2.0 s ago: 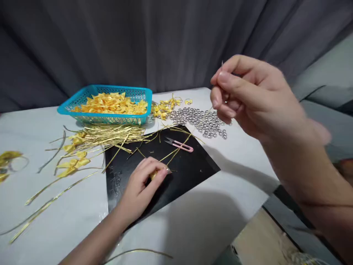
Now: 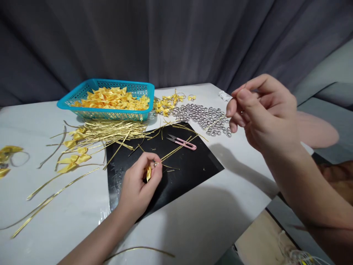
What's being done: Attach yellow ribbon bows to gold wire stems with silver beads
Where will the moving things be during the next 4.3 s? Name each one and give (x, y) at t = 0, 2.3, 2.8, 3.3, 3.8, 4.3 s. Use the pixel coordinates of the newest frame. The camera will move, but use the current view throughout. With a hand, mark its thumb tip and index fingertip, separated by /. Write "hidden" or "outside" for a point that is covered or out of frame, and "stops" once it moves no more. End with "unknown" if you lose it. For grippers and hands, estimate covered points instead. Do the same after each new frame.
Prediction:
yellow ribbon bow with silver bead: (150, 171) hidden hidden (164, 172) hidden (164, 168)
thin gold thread: (196, 137) hidden hidden (192, 145) hidden hidden
left hand: (159, 165)/(160, 167) (162, 161)/(162, 161) (186, 186)/(174, 166) (173, 171)/(170, 161) (174, 171)/(171, 167) (172, 167)/(168, 166)

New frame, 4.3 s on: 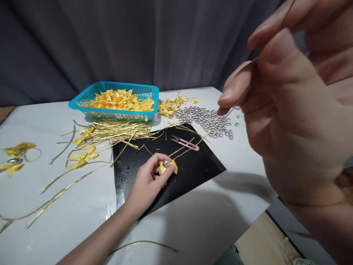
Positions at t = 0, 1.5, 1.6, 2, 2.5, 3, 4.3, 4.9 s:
yellow ribbon bow with silver bead: (168, 166) (171, 158) stops
thin gold thread: hidden hidden (199, 145) (182, 168) (179, 167) (178, 170) stops
left hand: (176, 166)/(172, 165) (171, 162)/(167, 156) (170, 160)/(168, 157) (168, 156)/(168, 158) (169, 157)/(166, 158) stops

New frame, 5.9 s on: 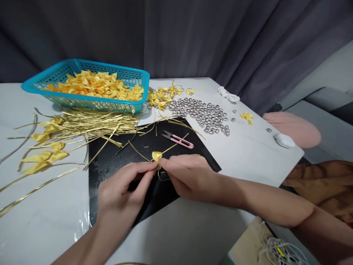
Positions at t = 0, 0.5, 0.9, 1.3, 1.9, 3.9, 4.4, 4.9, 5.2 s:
thin gold thread: (162, 178) (162, 183) (163, 187) (160, 189) (159, 181) hidden (216, 146) (163, 164) (164, 161)
sewing needle: hidden hidden hidden hidden hidden hidden (290, 42) (157, 178) (157, 178)
left hand: (152, 169)/(158, 167) (150, 183)/(158, 169) (151, 186)/(156, 173) unknown
right hand: (171, 168)/(167, 178) (164, 170)/(161, 171) (163, 172)/(161, 173) (163, 172)/(162, 175) (164, 162)/(162, 162) unknown

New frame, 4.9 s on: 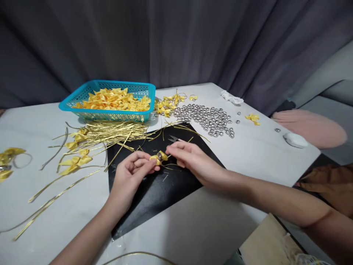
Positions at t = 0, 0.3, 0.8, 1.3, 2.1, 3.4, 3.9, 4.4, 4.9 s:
yellow ribbon bow with silver bead: (159, 158) (161, 157) (161, 159) (157, 157) (160, 165) (163, 160) stops
thin gold thread: (170, 165) (171, 162) (173, 157) (176, 151) hidden (180, 182) (179, 179) (178, 176) (177, 176)
left hand: (159, 160)/(152, 161) (161, 161)/(156, 161) (160, 161)/(159, 160) (157, 158)/(155, 158) (159, 161)/(159, 164) (162, 164)/(160, 162) stops
right hand: (163, 149)/(168, 154) (157, 163)/(164, 164) (163, 166)/(165, 161) (189, 129)/(188, 134) (161, 171)/(158, 164) (158, 167)/(164, 170) (163, 166)/(171, 165) stops

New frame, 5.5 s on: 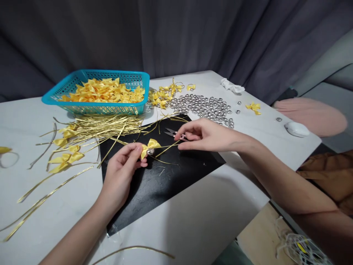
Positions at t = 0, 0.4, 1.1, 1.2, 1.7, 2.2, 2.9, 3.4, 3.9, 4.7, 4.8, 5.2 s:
yellow ribbon bow with silver bead: (149, 149) (153, 149) (161, 152) (162, 153) (172, 149) (167, 146) (159, 154) (157, 154) (155, 154) (158, 157) (157, 155) (160, 156)
thin gold thread: (167, 148) (166, 149) (150, 156) (149, 155) (168, 162) (172, 171) (171, 176) (181, 172) (180, 171) (179, 174) (181, 174) (183, 168)
left hand: (147, 145)/(146, 147) (149, 147)/(150, 149) (153, 160)/(149, 151) (157, 159)/(152, 141) (167, 170)/(166, 185) (162, 182)/(163, 182) (160, 156)/(156, 156) (161, 156)/(156, 151) (158, 154)/(155, 150) (163, 156)/(159, 154) (161, 155)/(159, 154) (162, 156)/(160, 156)
right hand: (178, 149)/(177, 145) (174, 151)/(173, 145) (157, 155)/(159, 156) (160, 155)/(159, 156) (170, 138)/(166, 142) (169, 135)/(162, 135) (155, 156)/(163, 158) (160, 155)/(163, 159) (164, 155)/(166, 159) (157, 159)/(163, 163) (159, 162)/(164, 163) (166, 150)/(166, 154)

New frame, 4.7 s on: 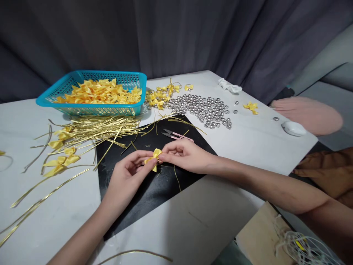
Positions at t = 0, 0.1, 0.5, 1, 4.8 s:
yellow ribbon bow with silver bead: (155, 158) (154, 156) (157, 157) (149, 153) (152, 161)
thin gold thread: (176, 175) (178, 175) (181, 168) (171, 145) (168, 163)
left hand: (160, 157)/(157, 156) (158, 157)/(157, 155) (159, 158)/(158, 158) (152, 152)/(149, 154) unknown
right hand: (154, 161)/(160, 164) (156, 163)/(161, 164) (163, 151)/(163, 156) (177, 143)/(179, 149) (113, 121)/(112, 125)

